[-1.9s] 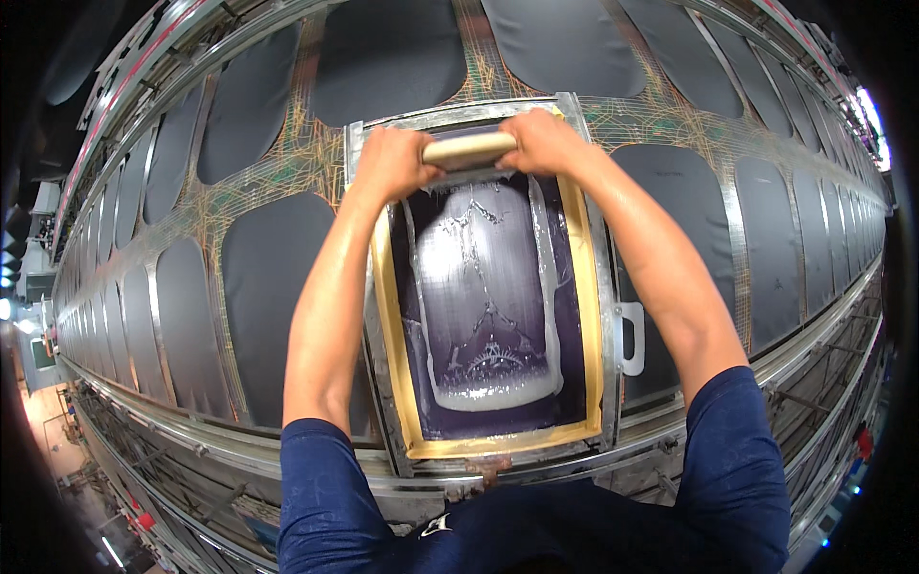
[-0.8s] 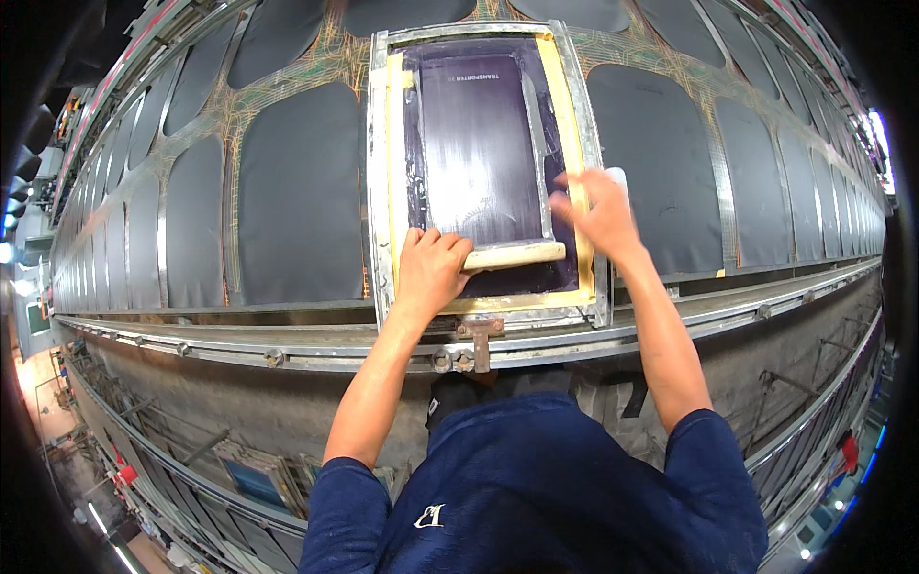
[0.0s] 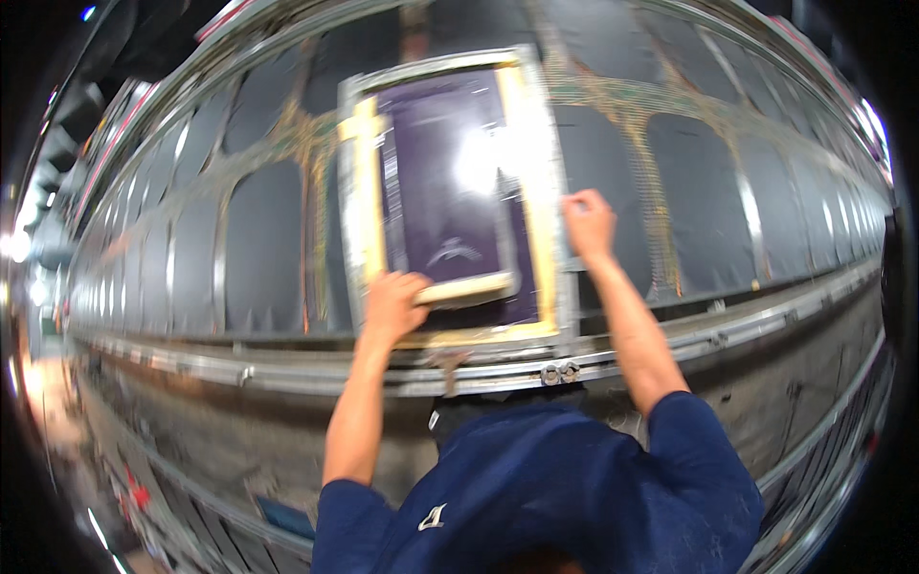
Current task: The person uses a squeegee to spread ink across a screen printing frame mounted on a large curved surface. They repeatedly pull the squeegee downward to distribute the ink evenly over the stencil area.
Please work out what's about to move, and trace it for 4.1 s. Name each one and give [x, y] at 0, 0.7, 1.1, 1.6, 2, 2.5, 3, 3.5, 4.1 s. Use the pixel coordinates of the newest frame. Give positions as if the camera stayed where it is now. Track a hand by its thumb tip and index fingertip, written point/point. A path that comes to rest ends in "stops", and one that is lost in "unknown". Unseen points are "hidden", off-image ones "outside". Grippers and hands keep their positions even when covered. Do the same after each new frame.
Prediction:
wooden-handled squeegee: [455, 291] [398, 299] [387, 148] [392, 119] [403, 244] [400, 225] [396, 106] [400, 192] [406, 306]
metal screen printing frame with purple mesh: [452, 198] [410, 212] [411, 222] stops
left hand: [423, 309]/[427, 290] [366, 314]/[372, 293] [365, 159]/[364, 147] [375, 138]/[371, 124] [375, 253]/[375, 244] [373, 234]/[372, 223] [378, 121]/[376, 105] [376, 208]/[373, 195] [378, 321]/[379, 301]
right hand: [567, 198]/[571, 199] [506, 214]/[517, 215] [440, 134]/[450, 113] [417, 129]/[424, 117] [436, 245]/[436, 234] [431, 228]/[436, 216] [423, 112]/[426, 101] [428, 200]/[433, 188] [517, 203]/[530, 207]

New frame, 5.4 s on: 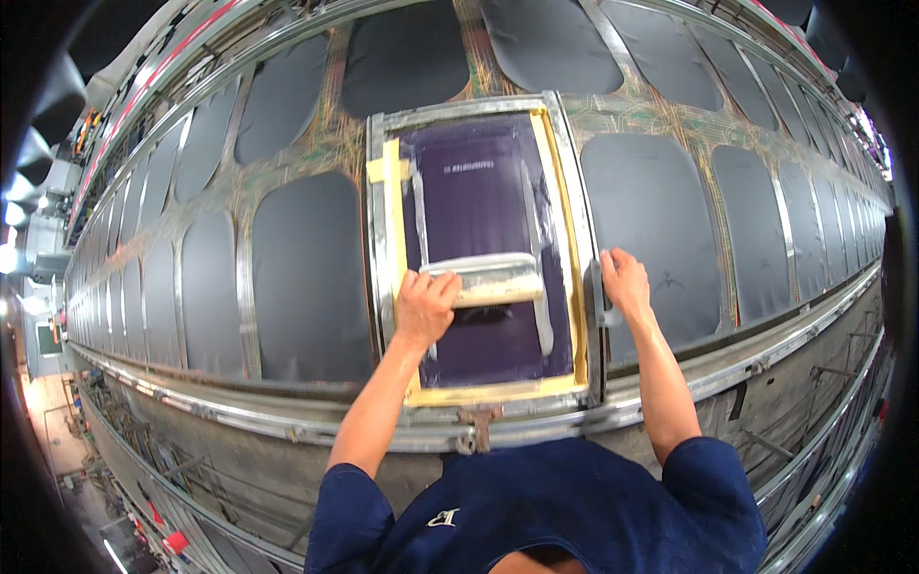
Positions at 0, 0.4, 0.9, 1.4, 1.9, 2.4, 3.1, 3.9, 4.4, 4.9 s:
wooden-handled squeegee: [484, 286] [472, 140] [473, 166] [496, 343] [468, 128] [471, 148] [501, 349] [322, 365] [317, 339] [306, 172]
metal screen printing frame with purple mesh: [481, 244] [482, 247] [482, 247] [482, 247] [482, 247] [482, 247] [481, 253] [318, 269] [329, 270] [329, 266]
left hand: [445, 294]/[457, 278] [448, 158]/[443, 143] [457, 188]/[448, 172] [464, 348]/[467, 335] [451, 148]/[443, 132] [455, 172]/[448, 154] [463, 364]/[470, 345] [297, 376]/[301, 364] [293, 344]/[299, 330] [295, 191]/[292, 179]
right hand: [604, 251]/[609, 255] [506, 145]/[508, 119] [503, 178]/[508, 164] [529, 340]/[533, 335] [498, 142]/[502, 129] [502, 163]/[505, 150] [603, 244]/[614, 240] [424, 255]/[436, 260] [423, 268]/[435, 270] [319, 178]/[329, 150]

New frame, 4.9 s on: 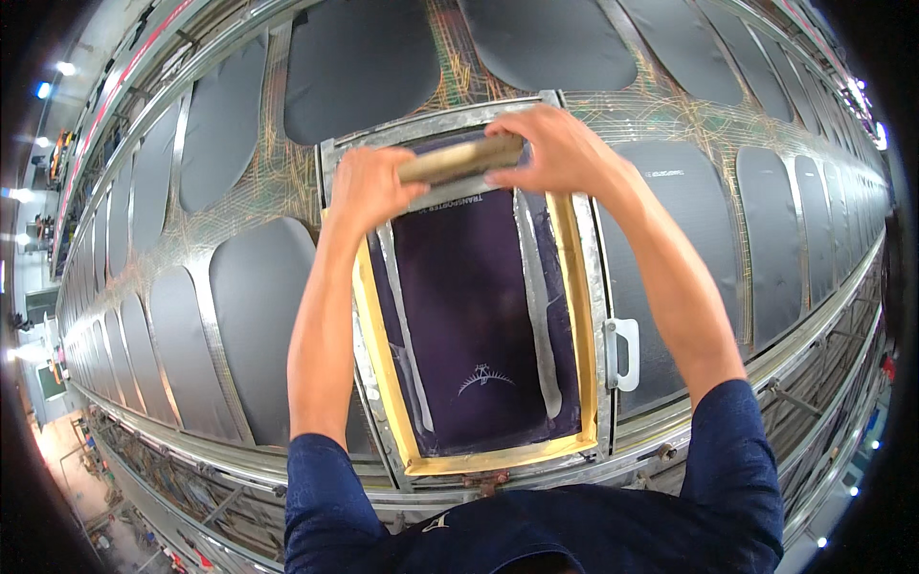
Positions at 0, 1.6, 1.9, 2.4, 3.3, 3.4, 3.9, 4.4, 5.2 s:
wooden-handled squeegee: [452, 165] [441, 137] [442, 148] [495, 394] [365, 430] [338, 430] [316, 449] [257, 255] [285, 348]
metal screen printing frame with purple mesh: [468, 287] [468, 287] [468, 287] [468, 287] [346, 309] [317, 320] [299, 327] stops
left hand: [424, 193]/[411, 173] [419, 166]/[409, 136] [422, 181]/[411, 154] [462, 400]/[464, 390] [340, 441]/[339, 424] [315, 441]/[314, 427] [294, 450]/[296, 442] [237, 266]/[237, 252] [271, 361]/[268, 348]
right hand: [497, 178]/[499, 135] [474, 147]/[478, 130] [476, 162]/[482, 144] [532, 389]/[536, 378] [479, 311]/[487, 313] [440, 318]/[451, 318] [401, 332]/[415, 333] [268, 262]/[268, 225] [306, 355]/[308, 343]

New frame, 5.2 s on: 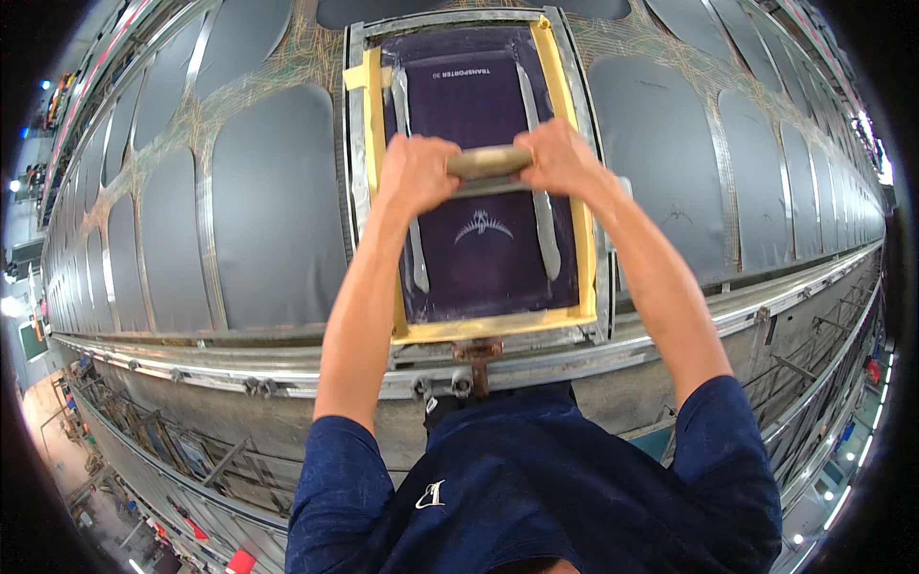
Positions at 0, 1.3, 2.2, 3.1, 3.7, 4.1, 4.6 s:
wooden-handled squeegee: [488, 166] [467, 65] [507, 276] [289, 328] [263, 102] [275, 85] [290, 283]
metal screen printing frame with purple mesh: [475, 169] [475, 169] [485, 167] [285, 203] [290, 196] stops
left hand: [456, 185]/[454, 169] [442, 78]/[440, 65] [457, 288]/[469, 271] [267, 333]/[269, 321] [249, 118]/[248, 108] [256, 108]/[257, 91] [265, 285]/[264, 275]
right hand: [521, 174]/[529, 160] [501, 78]/[506, 67] [626, 163]/[629, 168] [395, 178]/[406, 185] [282, 106]/[289, 75] [293, 94]/[303, 78] [319, 279]/[314, 270]

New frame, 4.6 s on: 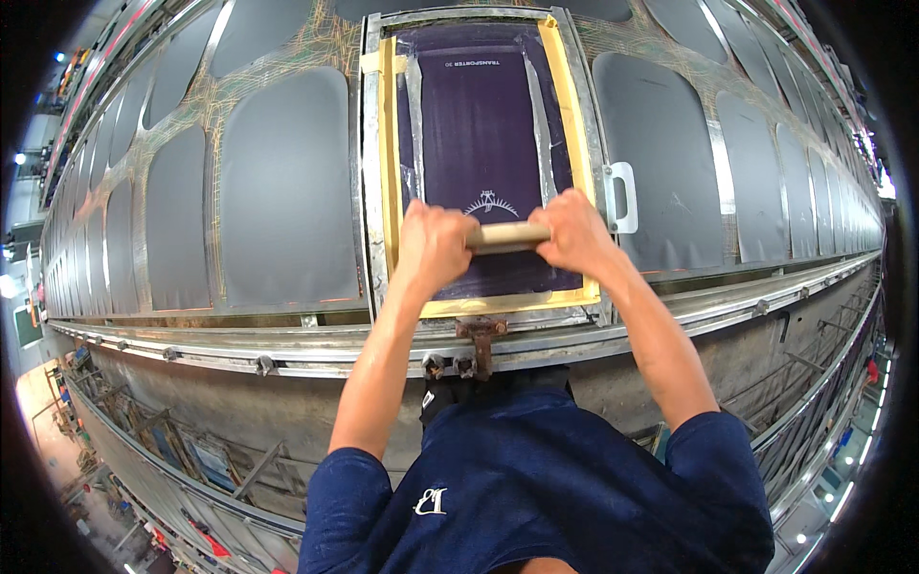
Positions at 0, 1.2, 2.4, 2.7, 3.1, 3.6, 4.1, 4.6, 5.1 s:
wooden-handled squeegee: [504, 238] [475, 56] [447, 258] [301, 281] [297, 311] [285, 99] [288, 89] [294, 280] [293, 61]
metal screen printing frame with purple mesh: [484, 151] [484, 151] [425, 140] [296, 179] stops
left hand: [464, 241]/[467, 228] [447, 72]/[445, 58] [401, 277]/[409, 258] [273, 296]/[275, 282] [273, 320]/[277, 304] [261, 111]/[260, 104] [268, 111]/[267, 96] [264, 279]/[267, 270] [272, 84]/[271, 71]
right hand: [540, 236]/[538, 226] [500, 72]/[507, 61] [580, 130]/[585, 138] [418, 158]/[427, 166] [405, 161]/[416, 165] [304, 88]/[316, 60] [307, 100]/[317, 83] [324, 280]/[319, 266] [310, 72]/[322, 55]

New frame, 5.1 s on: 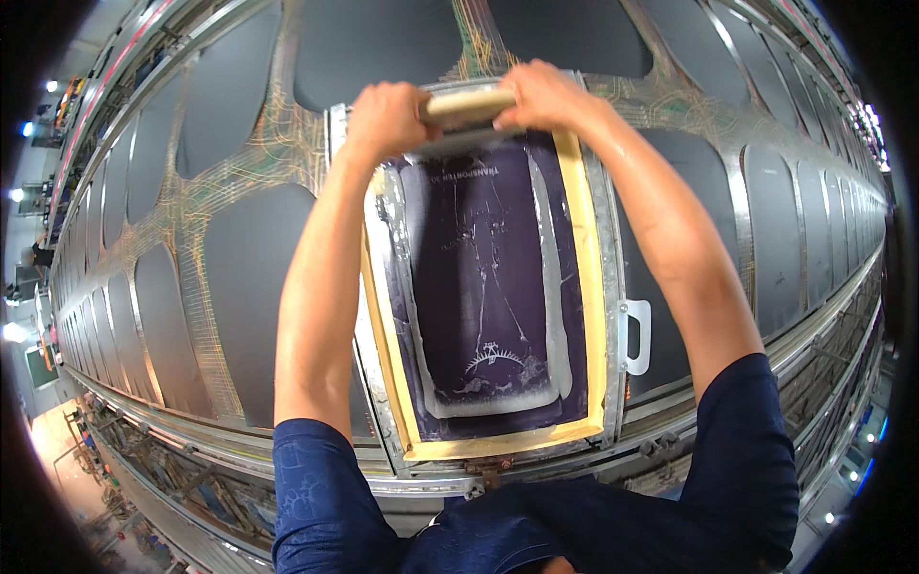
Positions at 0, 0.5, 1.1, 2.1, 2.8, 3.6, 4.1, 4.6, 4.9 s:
wooden-handled squeegee: [468, 109] [481, 192] [523, 402] [318, 447] [261, 186] [318, 434] [287, 450] [283, 437] [285, 438]
metal screen printing frame with purple mesh: [481, 273] [481, 273] [500, 292] [282, 316] [298, 310] [286, 328] [277, 308] stops
left hand: [436, 136]/[426, 114] [449, 215]/[442, 196] [470, 405]/[477, 397] [297, 448]/[296, 442] [245, 209]/[240, 197] [297, 428]/[296, 420] [292, 454]/[288, 451] [280, 458]/[282, 452] [283, 462]/[283, 451]
right hand: [501, 132]/[509, 109] [517, 210]/[522, 187] [633, 276]/[645, 263] [410, 302]/[426, 301] [462, 456]/[477, 445] [469, 438]/[483, 426] [557, 469]/[580, 454] [553, 477]/[574, 460] [556, 482]/[578, 465]

